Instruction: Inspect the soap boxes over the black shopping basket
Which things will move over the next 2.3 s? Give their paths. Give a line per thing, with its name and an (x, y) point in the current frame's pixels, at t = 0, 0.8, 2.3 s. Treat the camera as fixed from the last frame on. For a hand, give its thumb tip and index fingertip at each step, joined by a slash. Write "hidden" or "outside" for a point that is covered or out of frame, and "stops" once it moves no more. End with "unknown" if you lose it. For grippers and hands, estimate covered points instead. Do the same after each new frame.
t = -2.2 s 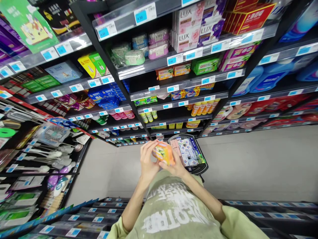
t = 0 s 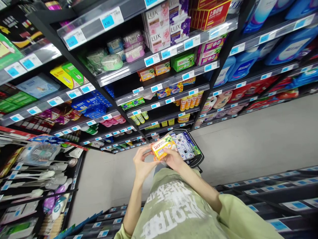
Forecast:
orange soap pack: (164, 147) (158, 148) (165, 142)
left hand: (161, 161)/(151, 148) (165, 160)/(163, 151) (162, 144)/(156, 137)
right hand: (163, 149)/(158, 140) (159, 159)/(158, 142) (170, 139)/(168, 137)

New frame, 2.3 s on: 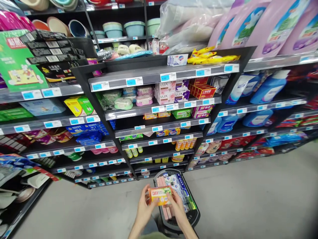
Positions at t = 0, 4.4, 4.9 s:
orange soap pack: (160, 195) (166, 115) (166, 115)
left hand: (157, 199)/(151, 185) (150, 229)/(153, 229) (153, 238)/(155, 237)
right hand: (167, 194)/(164, 188) (171, 227)/(172, 231) (174, 203)/(174, 206)

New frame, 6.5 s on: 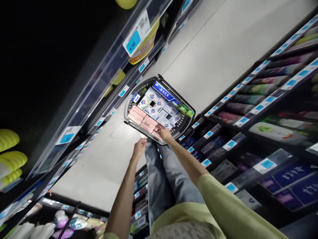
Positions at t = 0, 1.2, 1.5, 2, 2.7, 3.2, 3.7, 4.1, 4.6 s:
pink soap box: (158, 131) (158, 171) (144, 232) outside outside outside outside hidden hidden
left hand: (145, 143)/(147, 141) (128, 181)/(132, 176) outside/(135, 220) outside outside outside unknown
right hand: (158, 132)/(157, 127) (157, 173)/(158, 168) outside/(142, 225) unknown

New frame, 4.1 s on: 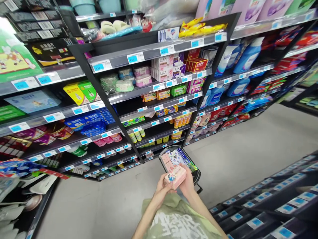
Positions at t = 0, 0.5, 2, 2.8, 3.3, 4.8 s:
left hand: (172, 183)/(169, 174) (171, 186)/(162, 171) (173, 195)/(166, 171) (173, 191)/(165, 171) stops
right hand: (182, 164)/(179, 164) (181, 163)/(177, 163) (190, 166)/(183, 167) (191, 166)/(184, 167) stops

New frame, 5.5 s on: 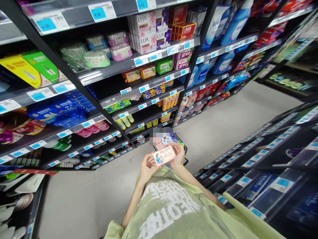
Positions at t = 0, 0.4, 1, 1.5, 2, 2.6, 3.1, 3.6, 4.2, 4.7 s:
pink soap box: (164, 156) (164, 156) (163, 157) (157, 158) (168, 163) (171, 173) (167, 173) (167, 174) (169, 175) (168, 177)
left hand: (161, 168)/(154, 155) (162, 169)/(154, 154) (161, 167)/(153, 153) (156, 162)/(149, 154) (167, 175)/(176, 171) (165, 185)/(174, 178) (164, 184)/(167, 178) (163, 185)/(168, 179) (166, 184)/(164, 169) (162, 180)/(161, 169)
right hand: (178, 144)/(173, 147) (178, 144)/(173, 147) (178, 144)/(172, 148) (164, 147)/(159, 146) (161, 146)/(156, 150) (157, 150)/(155, 160) (152, 154)/(150, 162) (152, 155)/(151, 163) (154, 158)/(151, 162) (157, 164)/(149, 160)

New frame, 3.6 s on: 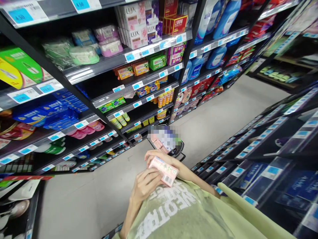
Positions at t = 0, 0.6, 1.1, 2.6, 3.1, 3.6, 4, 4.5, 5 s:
left hand: (161, 182)/(164, 176) (163, 181)/(161, 166) (159, 177)/(157, 166) (158, 180)/(155, 172) stops
right hand: (148, 153)/(147, 161) (150, 156)/(147, 161) (153, 161)/(146, 158) (150, 164)/(145, 163) unknown

